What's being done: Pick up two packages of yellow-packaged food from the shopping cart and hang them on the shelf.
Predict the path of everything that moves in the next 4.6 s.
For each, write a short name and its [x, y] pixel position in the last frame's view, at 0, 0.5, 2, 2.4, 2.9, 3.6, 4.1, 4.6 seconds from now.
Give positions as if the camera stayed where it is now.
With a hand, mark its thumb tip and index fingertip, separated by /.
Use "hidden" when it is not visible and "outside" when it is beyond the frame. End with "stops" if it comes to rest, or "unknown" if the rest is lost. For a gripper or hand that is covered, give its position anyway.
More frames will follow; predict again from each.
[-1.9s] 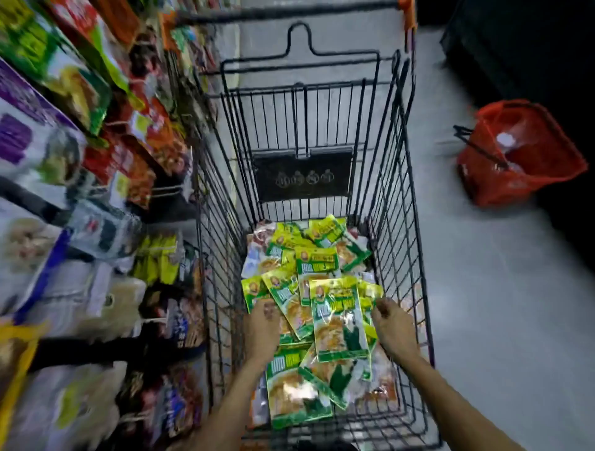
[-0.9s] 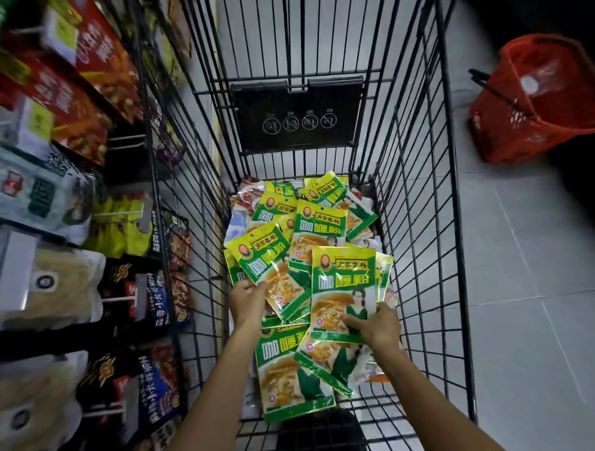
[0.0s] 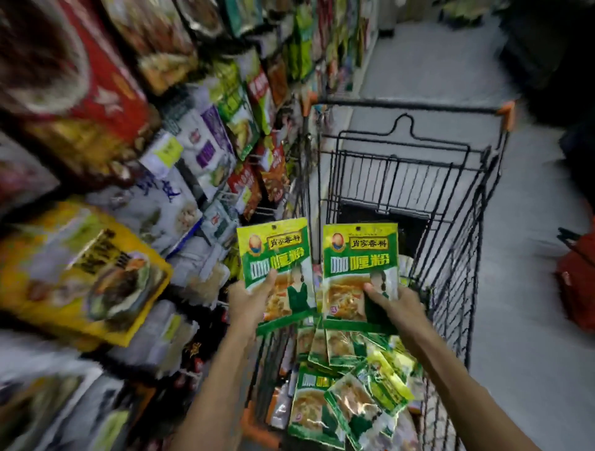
yellow-green curry powder packet: [361, 276] [4, 202] hidden hidden hidden hidden hidden hidden
right hand: [362, 286]/[369, 296] outside/[90, 240] unknown

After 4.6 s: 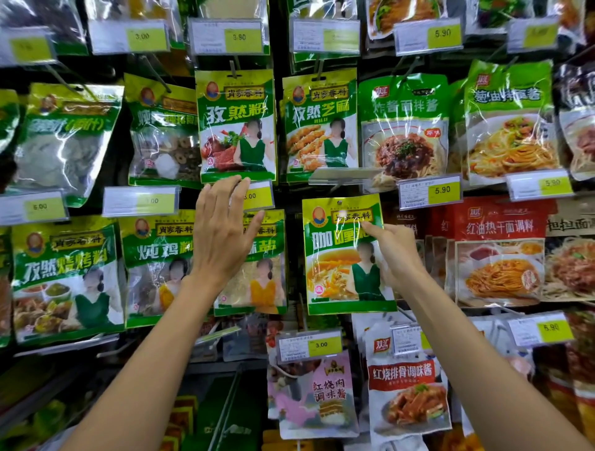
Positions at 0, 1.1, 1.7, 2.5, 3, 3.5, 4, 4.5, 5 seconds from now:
yellow-green curry powder packet: hidden hidden hidden hidden hidden outside [554, 387] [346, 269] [345, 253]
yellow-green curry powder packet: hidden hidden outside outside outside outside [430, 353] [232, 274] [238, 256]
left hand: [259, 205]/[240, 179] [442, 362]/[436, 345] outside outside outside outside [412, 334]/[413, 334] [231, 266]/[227, 265] [241, 246]/[209, 249]
right hand: [359, 222]/[363, 227] [505, 354]/[491, 351] unknown

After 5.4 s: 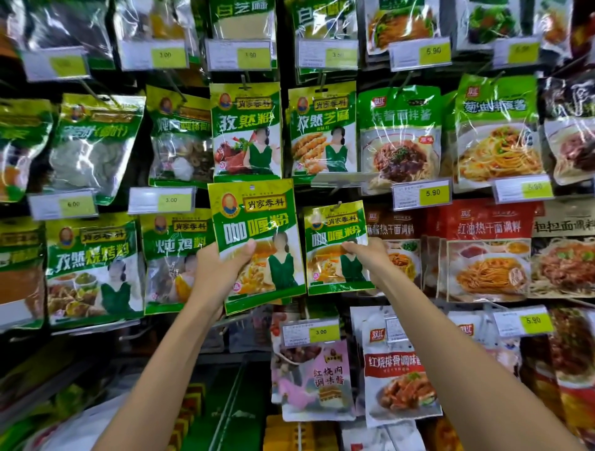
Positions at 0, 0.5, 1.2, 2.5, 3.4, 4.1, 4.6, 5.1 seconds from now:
yellow-green curry powder packet: [258, 245] [281, 249] [340, 255] [334, 248] hidden hidden hidden hidden
left hand: [253, 239]/[244, 251] [280, 251]/[278, 246] [267, 200]/[258, 177] [335, 264]/[338, 254] outside outside outside outside
right hand: [342, 242]/[358, 243] [363, 238]/[362, 236] [356, 232]/[352, 247] [414, 269]/[406, 273] unknown

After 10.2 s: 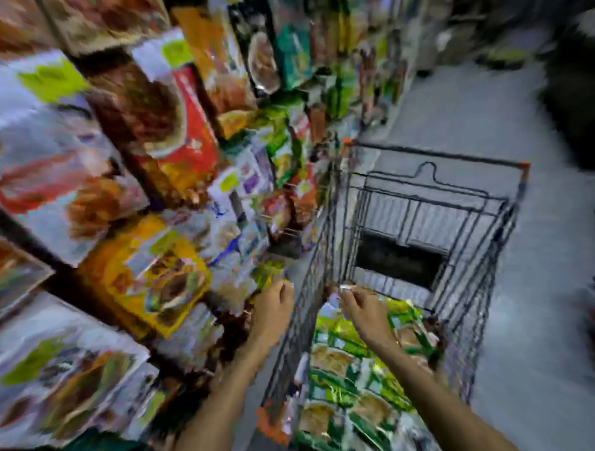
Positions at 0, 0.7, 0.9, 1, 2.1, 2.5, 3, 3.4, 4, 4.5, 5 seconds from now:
yellow-green curry powder packet: [377, 405] [385, 412] [385, 414] [385, 414] [317, 247] outside hidden hidden hidden hidden hidden
yellow-green curry powder packet: [335, 352] [352, 351] [352, 353] [352, 354] [230, 243] hidden hidden hidden hidden hidden hidden
left hand: [288, 286]/[288, 299] [338, 355]/[328, 351] [350, 362]/[329, 344] [351, 363]/[330, 344] [236, 241]/[230, 233] unknown
right hand: [346, 293]/[343, 307] [399, 419]/[405, 428] [394, 423]/[407, 436] [393, 423]/[405, 437] [324, 249]/[330, 259] outside unknown

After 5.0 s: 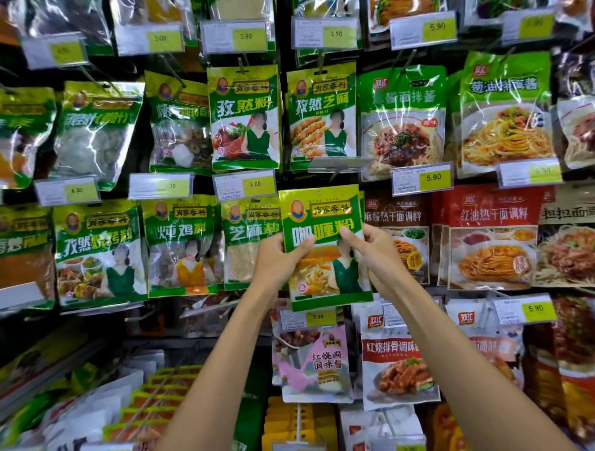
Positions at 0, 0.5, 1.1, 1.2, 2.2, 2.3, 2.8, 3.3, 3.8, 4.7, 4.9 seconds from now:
yellow-green curry powder packet: [325, 246] [343, 238] [339, 236] [339, 236] hidden hidden hidden hidden hidden [326, 229] [326, 229]
yellow-green curry powder packet: hidden hidden hidden hidden hidden hidden hidden hidden hidden outside [532, 355]
yellow-green curry powder packet: outside outside outside outside outside outside outside outside outside [536, 387] [430, 317]
left hand: [313, 235]/[306, 245] [257, 188]/[249, 168] [259, 188]/[250, 168] [260, 189]/[250, 168] outside outside outside outside outside [531, 380]/[524, 369] [425, 309]/[422, 302]
right hand: [338, 225]/[341, 246] [357, 217]/[359, 238] [349, 220]/[352, 225] [350, 221]/[355, 227] outside outside unknown

